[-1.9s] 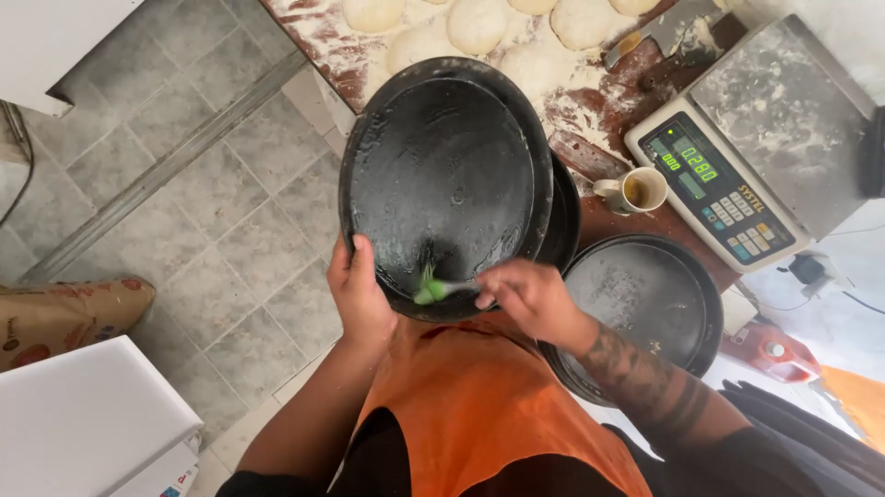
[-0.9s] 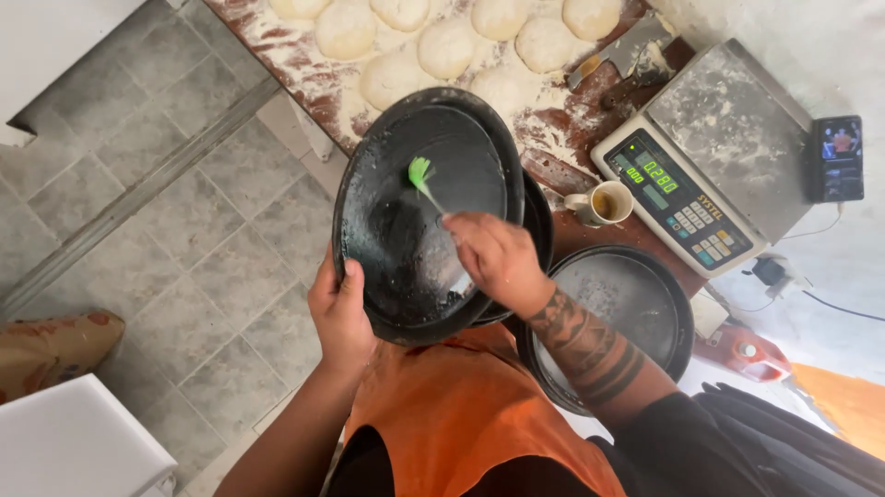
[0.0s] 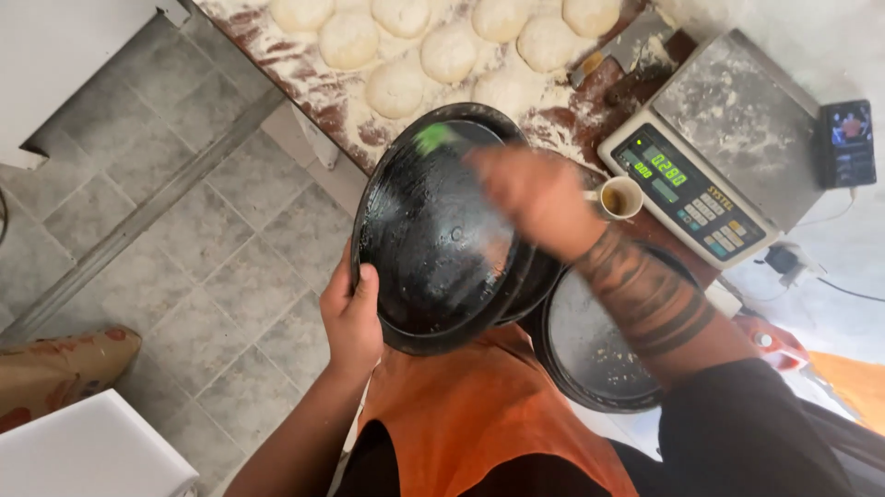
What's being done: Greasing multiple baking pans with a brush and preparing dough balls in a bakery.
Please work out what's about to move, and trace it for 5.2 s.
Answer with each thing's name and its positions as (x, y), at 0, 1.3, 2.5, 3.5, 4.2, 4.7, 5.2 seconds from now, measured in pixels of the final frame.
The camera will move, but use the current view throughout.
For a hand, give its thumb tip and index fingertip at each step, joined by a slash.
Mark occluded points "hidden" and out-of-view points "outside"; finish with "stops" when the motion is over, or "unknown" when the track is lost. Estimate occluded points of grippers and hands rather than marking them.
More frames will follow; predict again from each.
green silicone pastry brush: (456, 148) (526, 293) hidden (617, 289) (594, 343) (587, 338) (613, 333)
round black baking pan: (444, 228) (399, 225) (459, 221) stops
left hand: (364, 261)/(351, 228) (315, 229)/(323, 224) (480, 397)/(475, 393) (504, 475)/(499, 474) (490, 477)/(482, 476) (486, 462)/(476, 460) (492, 437)/(486, 432)
right hand: (491, 194)/(480, 181) (575, 299)/(552, 301) (636, 199)/(631, 198) (643, 279)/(626, 281) (608, 346)/(608, 348) (597, 338)/(602, 337) (624, 340)/(630, 347)

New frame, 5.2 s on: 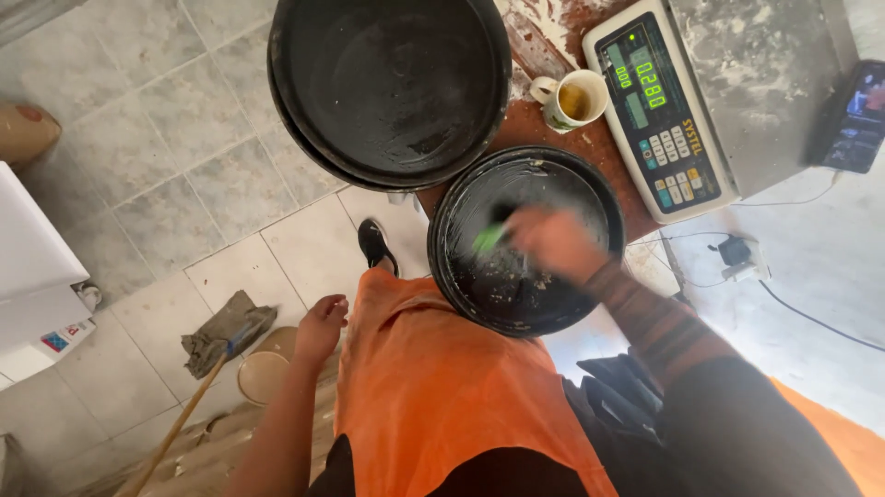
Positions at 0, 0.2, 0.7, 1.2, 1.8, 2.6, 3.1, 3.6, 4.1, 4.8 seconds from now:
green silicone pastry brush: (501, 231) (506, 221) (504, 248) (570, 178) (590, 103) (632, 126) (568, 294) (602, 219) (518, 257) (483, 290)
left hand: (343, 303)/(343, 300) (340, 299)/(340, 296) (316, 253)/(315, 252) (294, 257)/(292, 258) (284, 265)/(290, 270) (287, 248)/(293, 251) (273, 245)/(279, 251) (282, 216)/(283, 218) (268, 236)/(267, 238) (287, 226)/(289, 232)
right hand: (507, 240)/(514, 252) (508, 242)/(511, 246) (517, 266)/(503, 254) (566, 187)/(579, 182) (624, 114)/(602, 132) (663, 147)/(657, 140) (579, 291)/(578, 294) (613, 226)/(613, 223) (492, 272)/(494, 264) (463, 313)/(464, 305)

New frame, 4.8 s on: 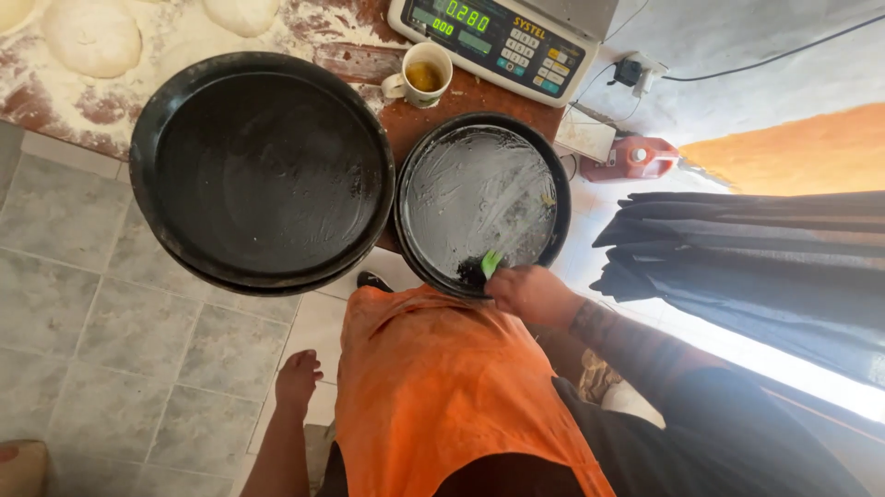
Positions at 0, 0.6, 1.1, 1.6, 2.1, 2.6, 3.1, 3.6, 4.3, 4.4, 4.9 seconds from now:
green silicone pastry brush: (494, 269) (540, 249) (487, 273) (446, 229) (461, 148) (625, 119) (549, 97) (433, 72) (480, 102) (463, 156) (460, 136)
round black baking pan: (484, 204) (484, 204) (484, 204) (491, 198) (490, 196) (502, 198) (259, 188) (283, 168) (274, 169) stops
left hand: (311, 353)/(315, 355) (329, 340)/(328, 341) (400, 268)/(402, 271) (435, 245)/(422, 267) (443, 247)/(428, 263) (454, 254)/(451, 275) (217, 297)/(235, 323) (250, 278)/(248, 304) (385, 423)/(391, 427) (394, 418)/(398, 422) (391, 380)/(388, 383)
right hand: (494, 298)/(490, 292) (542, 245)/(546, 242) (499, 281)/(492, 277) (458, 241)/(458, 239) (469, 158)/(467, 156) (657, 147)/(646, 143) (584, 92)/(572, 93) (430, 64)/(432, 59) (508, 98)/(502, 100) (486, 139)/(474, 143) (476, 141)/(469, 135)

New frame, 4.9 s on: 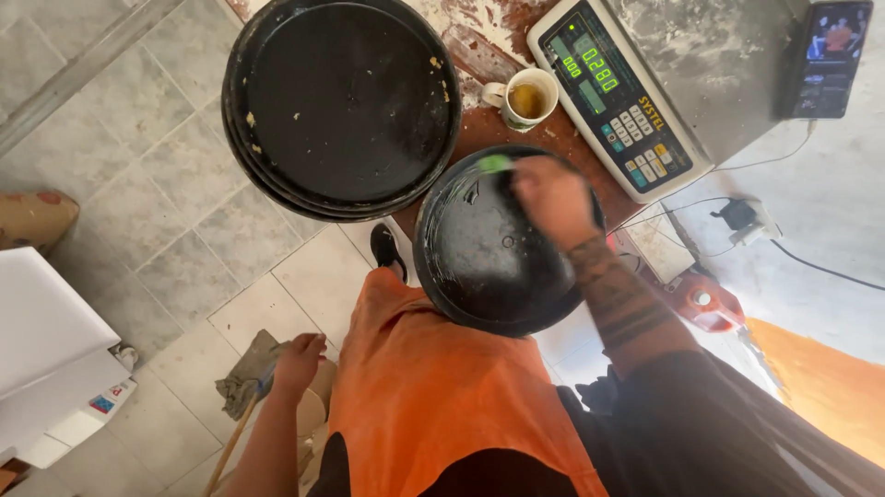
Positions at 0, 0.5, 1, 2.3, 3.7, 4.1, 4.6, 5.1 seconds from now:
green silicone pastry brush: (509, 166) (464, 307) (457, 287) (541, 269) (491, 247) (456, 221) (434, 267) (574, 268)
left hand: (323, 336)/(321, 338) (299, 316)/(299, 318) (281, 301)/(282, 305) (266, 259)/(274, 266) (284, 243)/(283, 248) (315, 250)/(316, 252) (398, 245)/(393, 253) (425, 251)/(404, 255)
right hand: (520, 180)/(517, 170) (471, 307)/(473, 306) (464, 281)/(462, 281) (580, 273)/(557, 278) (474, 271)/(473, 268) (452, 247)/(453, 238) (431, 293)/(432, 282) (579, 289)/(584, 278)

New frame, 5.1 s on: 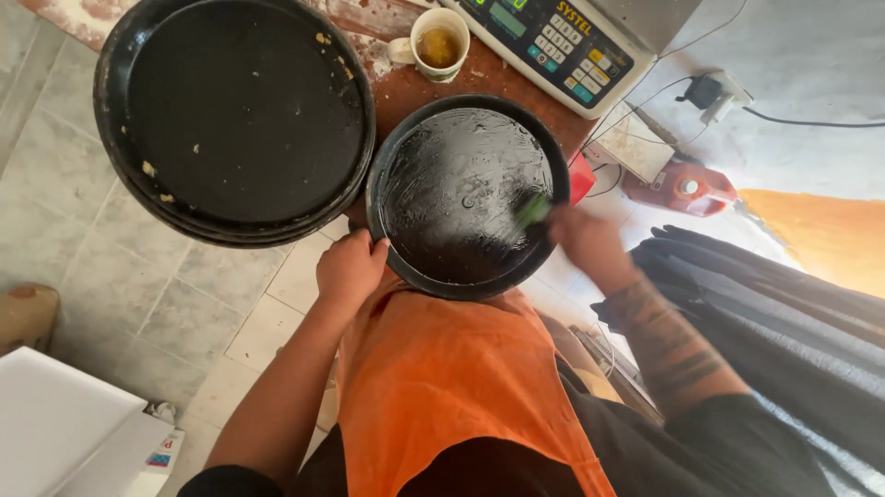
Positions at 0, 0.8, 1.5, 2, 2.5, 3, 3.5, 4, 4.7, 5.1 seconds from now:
green silicone pastry brush: (545, 211) (524, 138) (419, 177) (500, 286) (509, 93) (447, 45) (494, 36) (415, 272) (402, 257) (487, 250)
round black baking pan: (469, 197) (472, 209) (471, 212) (474, 211) (219, 151) (228, 124) stops
left hand: (388, 244)/(369, 254) (357, 239)/(369, 274) (373, 249)/(389, 276) (398, 255)/(386, 275) (176, 269)/(188, 291) (188, 270)/(223, 299) (312, 369)/(317, 375) (306, 340)/(313, 340) (304, 358)/(308, 362) (267, 330)/(274, 329)
right hand: (555, 231)/(557, 218) (546, 130)/(532, 138) (434, 193)/(429, 189) (543, 274)/(521, 280) (545, 96)/(544, 84) (454, 33)/(451, 34) (527, 41)/(523, 42) (427, 265)/(431, 274) (415, 263)/(420, 260) (491, 247)/(499, 254)

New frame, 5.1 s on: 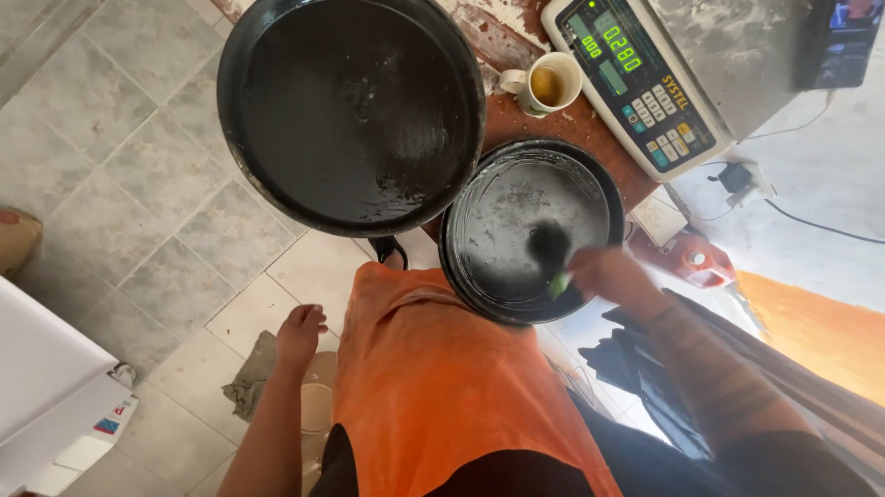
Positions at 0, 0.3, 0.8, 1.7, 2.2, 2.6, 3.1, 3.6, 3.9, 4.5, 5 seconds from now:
green silicone pastry brush: (566, 279) (599, 82) (595, 112) (575, 193) (502, 277) (511, 267) (583, 282) (603, 240) (508, 183) (514, 176) (606, 190)
left hand: (317, 312)/(319, 312) (311, 340)/(315, 344) (324, 328)/(322, 330) (308, 291)/(307, 293) (299, 288)/(297, 291) (323, 275)/(320, 280) (343, 284)/(340, 287) (363, 296)/(360, 297) (375, 297)/(371, 299) (447, 253)/(448, 259) (456, 246)/(445, 260)
right hand: (571, 277)/(575, 285) (642, 87)/(620, 80) (629, 119)/(626, 116) (594, 206)/(585, 201) (515, 287)/(512, 275) (522, 278)/(522, 269) (598, 293)/(600, 285) (605, 255)/(611, 251) (507, 202)/(511, 203) (520, 185)/(520, 179) (613, 193)/(614, 186)

